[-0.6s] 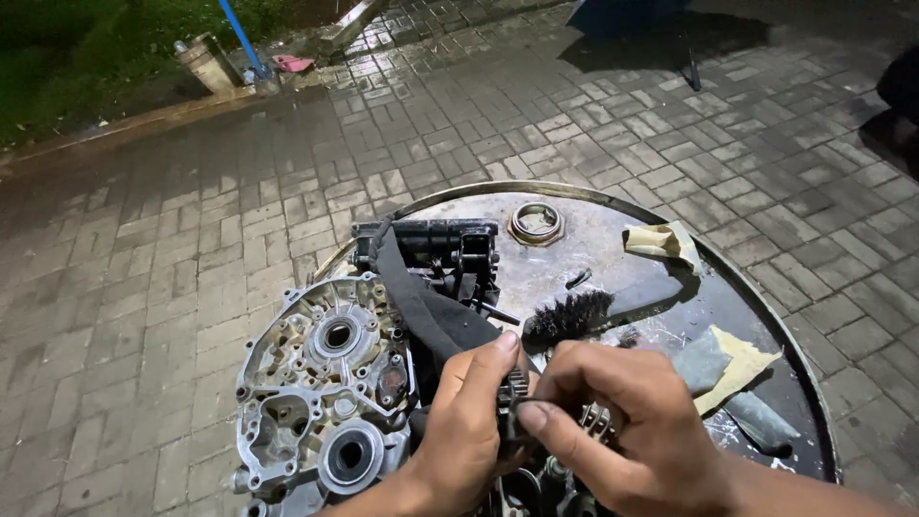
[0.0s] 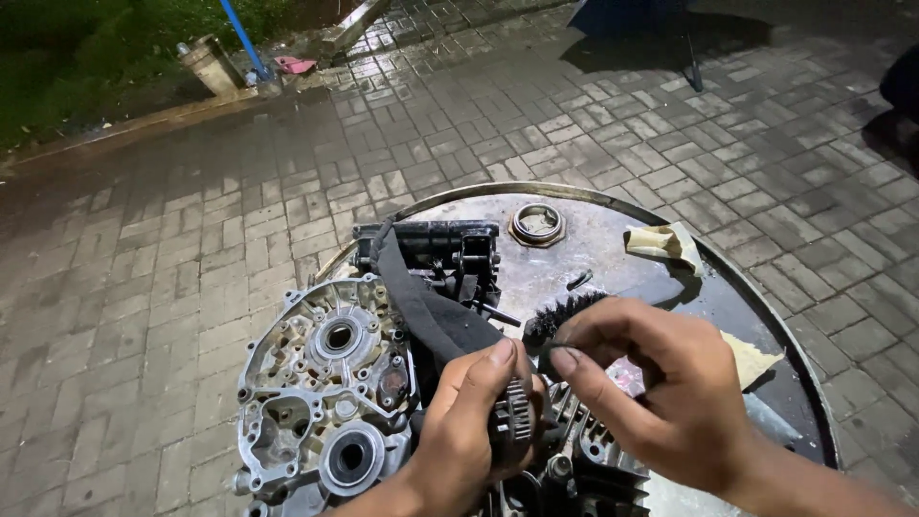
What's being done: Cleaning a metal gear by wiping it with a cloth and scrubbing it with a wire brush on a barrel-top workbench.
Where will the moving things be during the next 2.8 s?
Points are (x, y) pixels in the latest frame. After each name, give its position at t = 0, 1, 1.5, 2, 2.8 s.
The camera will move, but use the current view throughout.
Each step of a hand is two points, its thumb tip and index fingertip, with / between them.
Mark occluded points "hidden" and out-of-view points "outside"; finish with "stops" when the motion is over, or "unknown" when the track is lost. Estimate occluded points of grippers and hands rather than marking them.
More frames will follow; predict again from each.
small metal gear: (514, 411) (522, 423) (522, 420) (529, 383) (503, 393)
small gray abrasive cloth scrap: (553, 355) (537, 422) (547, 404) (542, 393) (555, 359)
left hand: (508, 343)/(529, 394) (518, 353)/(511, 412) (526, 350)/(536, 403) (525, 345)/(546, 382) (546, 410)/(505, 367)
right hand: (561, 358)/(566, 355) (556, 440)/(555, 426) (562, 414)/(567, 408) (560, 409)/(551, 403) (567, 377)/(566, 365)

